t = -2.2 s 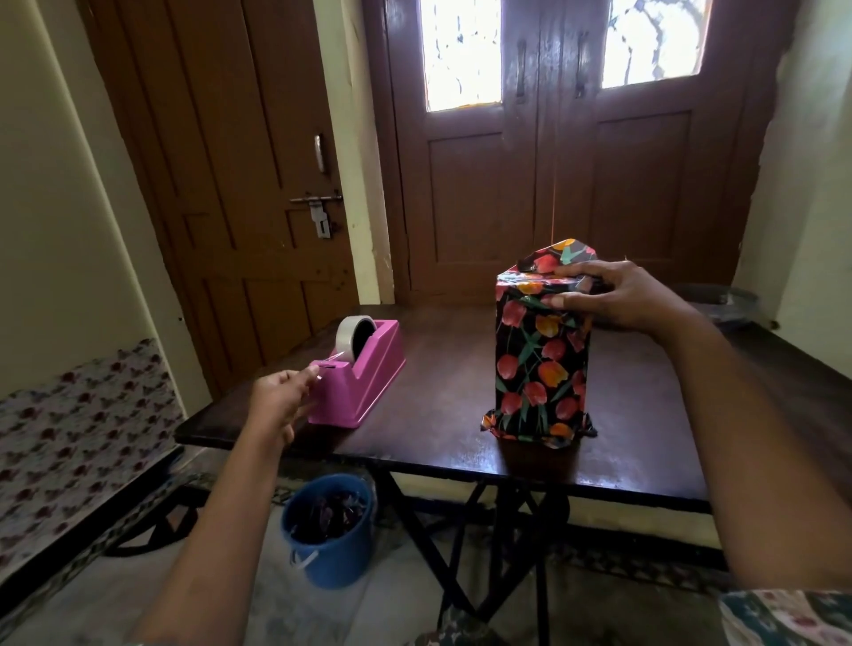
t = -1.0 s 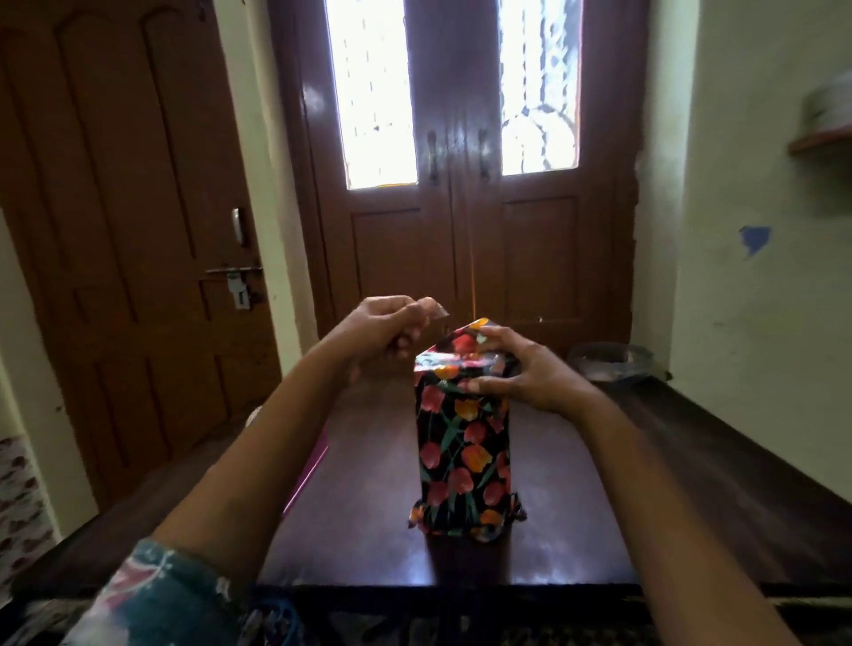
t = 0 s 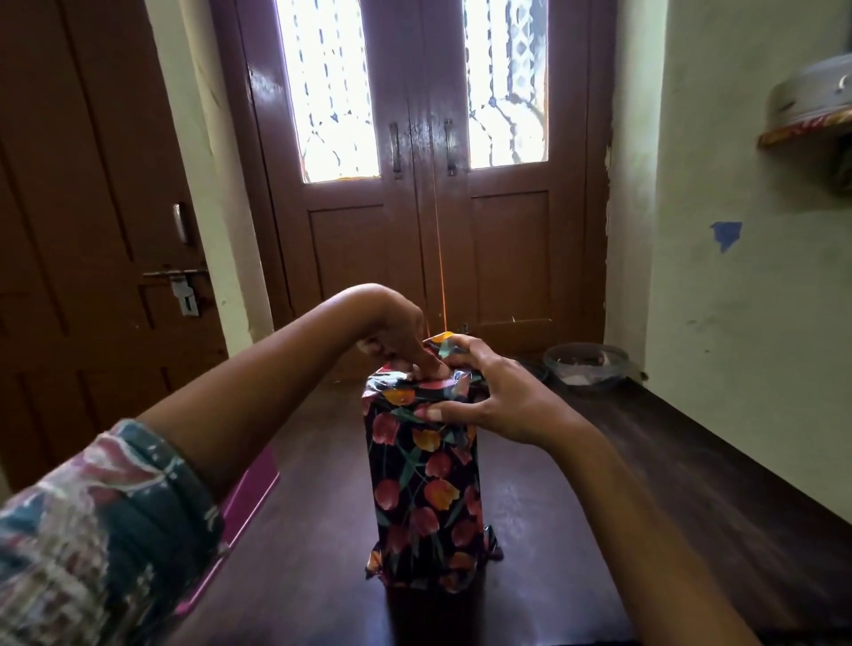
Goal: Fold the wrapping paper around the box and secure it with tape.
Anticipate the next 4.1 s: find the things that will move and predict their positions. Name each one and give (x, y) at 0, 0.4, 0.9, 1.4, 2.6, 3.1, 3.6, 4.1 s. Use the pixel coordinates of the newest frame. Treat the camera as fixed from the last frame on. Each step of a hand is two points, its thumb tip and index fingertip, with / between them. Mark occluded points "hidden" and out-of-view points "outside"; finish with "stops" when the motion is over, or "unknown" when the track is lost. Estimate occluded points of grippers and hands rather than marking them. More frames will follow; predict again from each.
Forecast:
left hand: (449, 366)/(403, 372) (406, 353)/(375, 363) (443, 355)/(410, 368) (440, 367)/(414, 372) (383, 353)/(408, 391) (363, 347)/(405, 381) (376, 346)/(401, 395) (383, 310)/(399, 297)
right hand: (420, 408)/(442, 330) (422, 408)/(438, 331) (424, 410)/(443, 329) (422, 410)/(445, 329) (422, 319)/(418, 324) (465, 337)/(458, 354) (440, 306)/(440, 327) (487, 332)/(455, 318)

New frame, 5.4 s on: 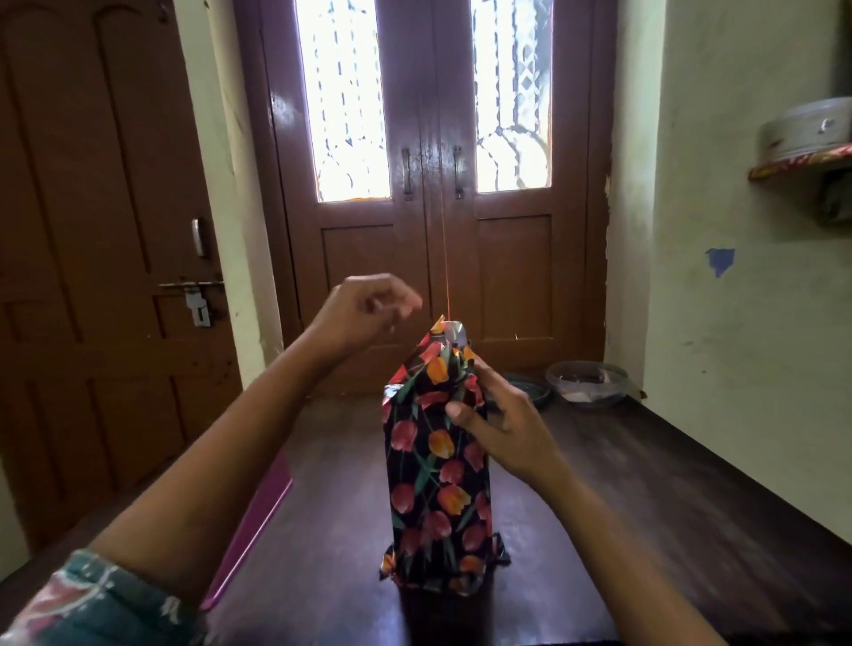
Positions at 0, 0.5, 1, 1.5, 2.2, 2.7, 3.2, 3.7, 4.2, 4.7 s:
box wrapped in black tulip-print paper: (438, 466) (437, 477) (437, 475) (441, 474) (442, 471) (440, 470) (442, 470) (438, 475) (425, 477) (416, 472)
left hand: (402, 306)/(414, 307) (380, 382)/(411, 392) (470, 378)/(473, 343) (466, 335)/(446, 332) (436, 344)/(434, 361) (437, 358)/(422, 330) (394, 309)/(396, 310) (431, 355)/(431, 357) (420, 344)/(431, 328) (433, 321)/(409, 362)
right hand: (441, 400)/(450, 341) (430, 414)/(424, 392) (429, 413)/(427, 385) (429, 418)/(429, 383) (426, 417)/(432, 356) (426, 408)/(422, 390) (424, 411)/(421, 380) (455, 380)/(446, 349) (427, 402)/(428, 355) (433, 406)/(423, 357)

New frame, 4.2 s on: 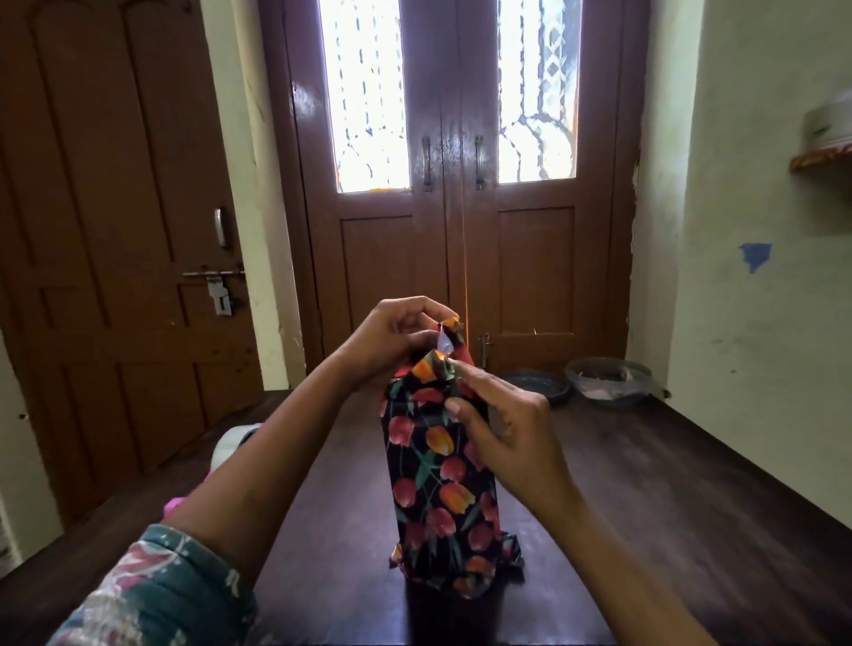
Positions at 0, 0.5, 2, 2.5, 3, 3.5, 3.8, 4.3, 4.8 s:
left hand: (440, 336)/(451, 320) (454, 312)/(429, 354) (425, 363)/(427, 352) (414, 350)/(418, 313) (425, 347)/(435, 335) (422, 433)/(432, 418) (390, 364)/(402, 368) (420, 369)/(400, 380) (414, 375)/(391, 377)
right hand: (448, 394)/(449, 347) (453, 399)/(443, 349) (444, 382)/(441, 358) (430, 394)/(435, 395) (428, 430)/(427, 404) (442, 353)/(415, 368) (419, 382)/(414, 363) (418, 389)/(420, 349) (412, 390)/(412, 359)

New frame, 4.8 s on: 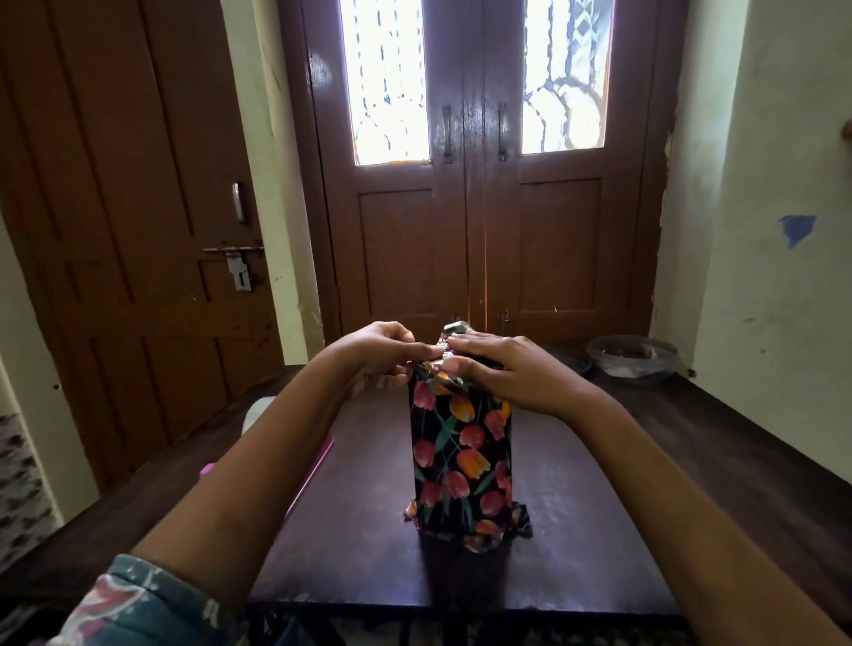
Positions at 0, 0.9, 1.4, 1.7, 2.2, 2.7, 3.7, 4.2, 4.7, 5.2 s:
piece of clear tape: hidden hidden hidden (223, 442) (218, 487) (256, 416) (452, 356) hidden hidden hidden
left hand: (442, 348)/(419, 350) (252, 415)/(232, 441) (234, 422)/(241, 458) (215, 434)/(213, 446) (223, 490)/(217, 511) (252, 410)/(251, 442) (455, 350)/(409, 354) (423, 346)/(419, 386) (413, 340)/(439, 337) (459, 325)/(451, 322)
right hand: (442, 362)/(439, 332) (443, 373)/(437, 338) (444, 370)/(429, 341) (447, 370)/(432, 341) (447, 372)/(434, 339) (445, 376)/(459, 308) (437, 377)/(474, 295) (437, 378)/(472, 297) (457, 344)/(454, 302) (450, 399)/(454, 352)

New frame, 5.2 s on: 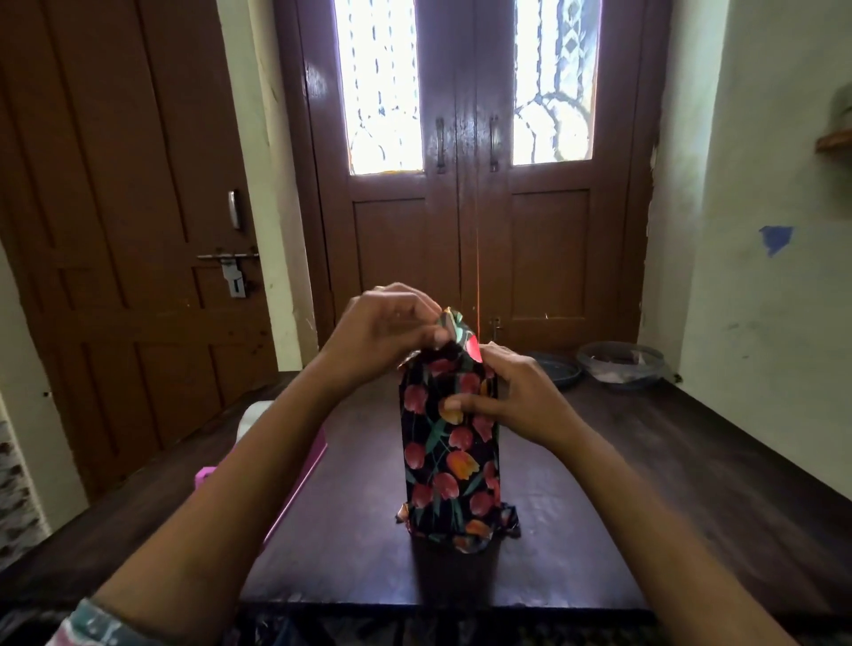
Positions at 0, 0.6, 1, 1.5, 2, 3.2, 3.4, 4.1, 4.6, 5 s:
left hand: (449, 331)/(441, 328) (429, 297)/(438, 303) (422, 370)/(433, 356) (424, 370)/(428, 366) (448, 318)/(446, 315) (447, 311)/(444, 316) (444, 315)/(455, 295) (460, 337)/(451, 342) (455, 350)/(438, 345) (453, 358)/(454, 370)
right hand: (440, 402)/(444, 358) (457, 328)/(452, 350) (457, 314)/(453, 345) (437, 302)/(443, 322) (456, 284)/(463, 302) (442, 344)/(456, 337) (445, 351)/(455, 365) (453, 358)/(482, 307) (449, 367)/(483, 310) (447, 372)/(450, 346)

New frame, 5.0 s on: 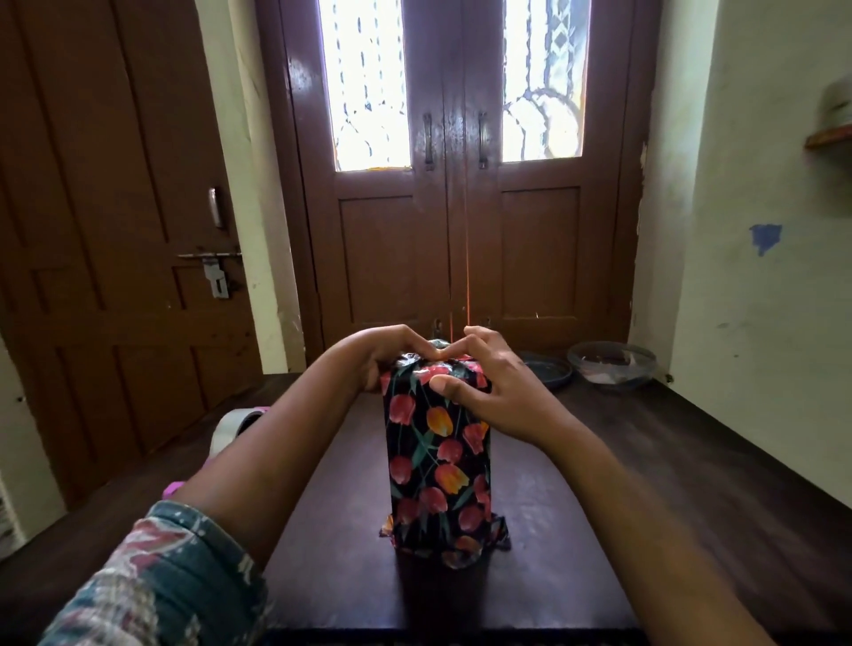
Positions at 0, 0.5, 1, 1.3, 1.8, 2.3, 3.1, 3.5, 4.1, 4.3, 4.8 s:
piece of clear tape: hidden hidden hidden hidden hidden hidden (181, 505) (167, 539) (320, 347) (435, 305) (449, 346)
left hand: (440, 361)/(441, 374) (405, 352)/(417, 358) (399, 355)/(417, 343) (399, 363)/(423, 346) (197, 448)/(185, 473) (199, 440)/(205, 470) (185, 508)/(183, 527) (177, 530)/(169, 559) (309, 354)/(317, 372) (426, 311)/(421, 327) (446, 340)/(433, 352)
right hand: (432, 378)/(435, 350) (428, 366)/(435, 350) (416, 376)/(433, 349) (419, 383)/(433, 347) (412, 376)/(439, 355) (411, 379)/(436, 349) (412, 375)/(439, 347) (411, 377)/(440, 345) (434, 358)/(437, 355) stops

